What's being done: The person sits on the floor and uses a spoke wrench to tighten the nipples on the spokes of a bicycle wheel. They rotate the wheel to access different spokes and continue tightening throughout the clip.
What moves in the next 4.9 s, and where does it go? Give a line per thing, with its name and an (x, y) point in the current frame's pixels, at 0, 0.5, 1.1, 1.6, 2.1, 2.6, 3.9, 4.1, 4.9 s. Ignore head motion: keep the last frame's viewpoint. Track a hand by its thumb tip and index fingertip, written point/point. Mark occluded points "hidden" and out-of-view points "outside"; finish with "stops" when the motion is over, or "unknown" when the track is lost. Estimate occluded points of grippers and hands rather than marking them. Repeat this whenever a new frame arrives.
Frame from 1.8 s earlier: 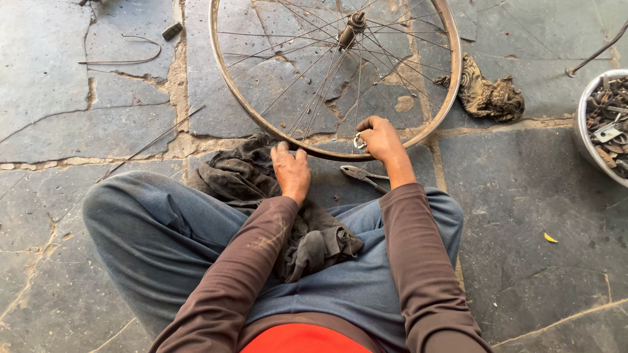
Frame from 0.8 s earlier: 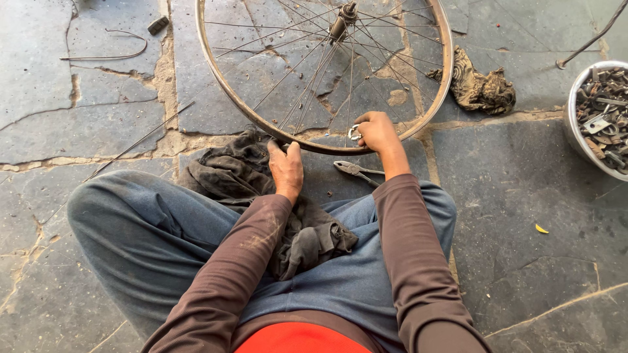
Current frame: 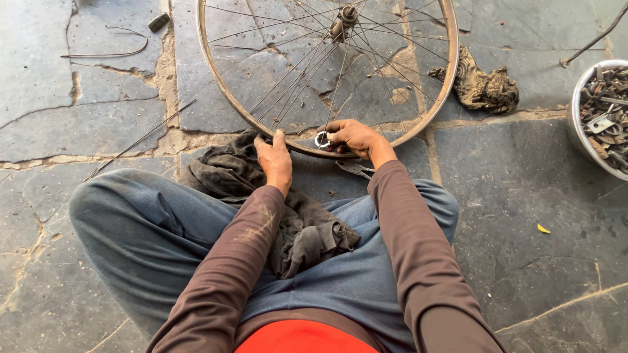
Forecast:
round silver spoke wrench: (322, 139) (320, 139) (317, 139) (313, 138) (311, 134) (312, 138) (350, 130) (323, 124) (332, 126)
left hand: (279, 131)/(265, 131) (277, 127)/(260, 128) (272, 125)/(255, 126) (267, 126)/(255, 125) (273, 123)/(255, 123) (271, 123)/(255, 121) (269, 118)/(270, 123) (285, 119)/(277, 120) (285, 124)/(268, 122)
right hand: (327, 136)/(318, 133) (327, 139)/(313, 129) (321, 135)/(312, 126) (308, 132)/(316, 129) (307, 125)/(310, 114) (307, 127)/(315, 127) (345, 125)/(349, 128) (324, 119)/(324, 121) (329, 123)/(329, 118)

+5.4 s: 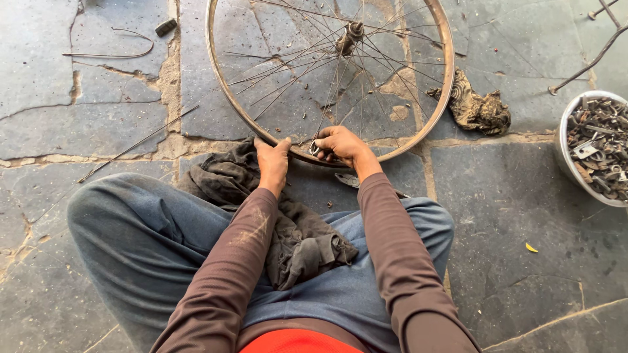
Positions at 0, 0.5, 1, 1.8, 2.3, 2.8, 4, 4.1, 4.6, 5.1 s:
round silver spoke wrench: (315, 148) (317, 149) (318, 146) (401, 137) (382, 116) (357, 125) (314, 149) (315, 149) (313, 149) (303, 148)
left hand: (287, 138)/(264, 130) (288, 139)/(261, 130) (306, 143)/(253, 135) (301, 142)/(253, 135) (300, 141)/(253, 135) (299, 140)/(252, 135) (296, 140)/(251, 137) stops
right hand: (317, 141)/(314, 142) (311, 145)/(317, 145) (314, 137)/(324, 142) (410, 134)/(407, 132) (384, 108)/(384, 102) (358, 118)/(354, 115) (316, 142)/(312, 139) (317, 142)/(313, 140) (316, 141)/(310, 141) (308, 140)/(322, 133)

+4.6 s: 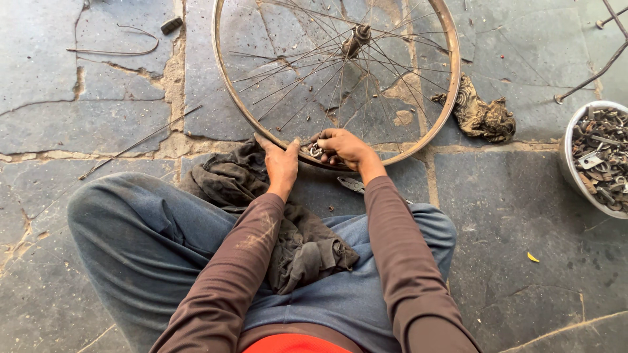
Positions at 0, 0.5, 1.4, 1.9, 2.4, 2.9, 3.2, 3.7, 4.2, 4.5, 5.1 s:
rusty spoked bicycle wheel: (355, 42) (355, 43) (355, 41) (347, 58) (347, 56) stops
round silver spoke wrench: (315, 151) (305, 149) (316, 145) (306, 160) (301, 153) (302, 147) (306, 151) (299, 154) stops
left hand: (296, 140)/(254, 135) (296, 139)/(255, 134) (308, 145)/(275, 135) (297, 155)/(299, 162) (294, 145)/(297, 145) (291, 141)/(306, 151) (299, 148)/(301, 151) (293, 150)/(295, 150) (280, 142)/(292, 149) (290, 149)/(294, 152) (286, 147)/(295, 153)
right hand: (318, 143)/(313, 143) (310, 142)/(324, 135) (312, 132)/(319, 135) (302, 145)/(307, 148) (308, 153)/(301, 137) (301, 146)/(319, 138) (309, 145)/(306, 134) (307, 155)/(296, 136) (295, 150)/(308, 140) (297, 141)/(298, 140) (298, 145)/(311, 135)

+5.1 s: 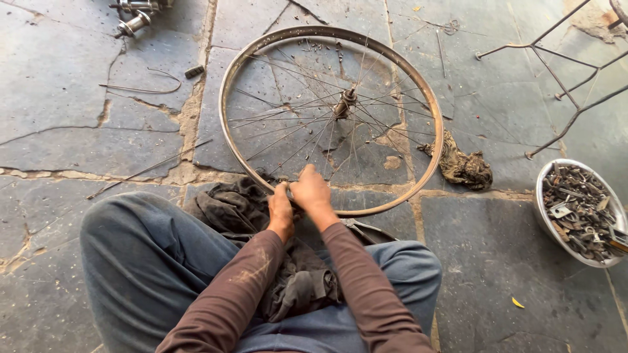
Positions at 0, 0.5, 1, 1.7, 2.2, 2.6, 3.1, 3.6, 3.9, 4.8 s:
right hand: (294, 184)/(307, 175) (305, 188)/(295, 175) (294, 187)/(292, 174) (295, 176)/(298, 180) (295, 189)/(291, 172) (292, 181)/(304, 172) (302, 189)/(293, 175) (294, 176)/(303, 172) (300, 180)/(296, 174) (304, 184)/(296, 174)

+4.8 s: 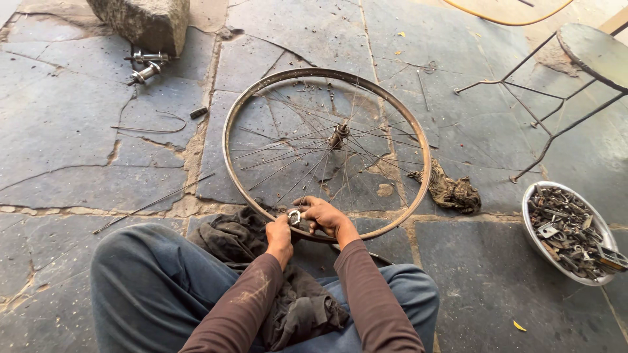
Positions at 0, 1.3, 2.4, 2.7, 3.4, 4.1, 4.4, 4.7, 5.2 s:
left hand: (287, 215)/(293, 214) (285, 210)/(290, 213) (286, 211)/(290, 214) (286, 209)/(292, 211) (289, 209)/(296, 212) (285, 207)/(293, 211) (289, 208)/(295, 212) (289, 210)/(296, 211) (286, 201)/(284, 209)
right hand: (302, 215)/(294, 204) (296, 208)/(293, 198) (295, 209)/(295, 204) (298, 214)/(291, 202) (298, 203)/(298, 196) (296, 209)/(301, 198) (296, 207)/(301, 200) (302, 215)/(296, 200) (291, 203)/(301, 201)

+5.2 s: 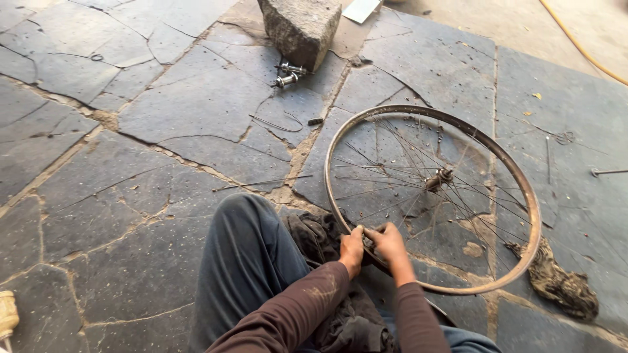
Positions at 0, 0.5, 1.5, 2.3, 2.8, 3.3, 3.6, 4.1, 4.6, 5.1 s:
left hand: (360, 223)/(355, 229) (363, 229)/(367, 232) (352, 232)/(359, 235) (356, 235)/(359, 239) (354, 230)/(358, 238) (355, 235)/(359, 230) (354, 233)/(354, 236) (354, 231)/(357, 236) stops
right hand: (363, 227)/(373, 228) (376, 240)/(376, 225) (367, 241)/(370, 229) (368, 244)/(364, 227) (360, 228)/(369, 228) (365, 237)/(364, 226) (363, 234)/(363, 228) (361, 233)/(363, 226) (362, 234)/(363, 226) (356, 232)/(367, 227)

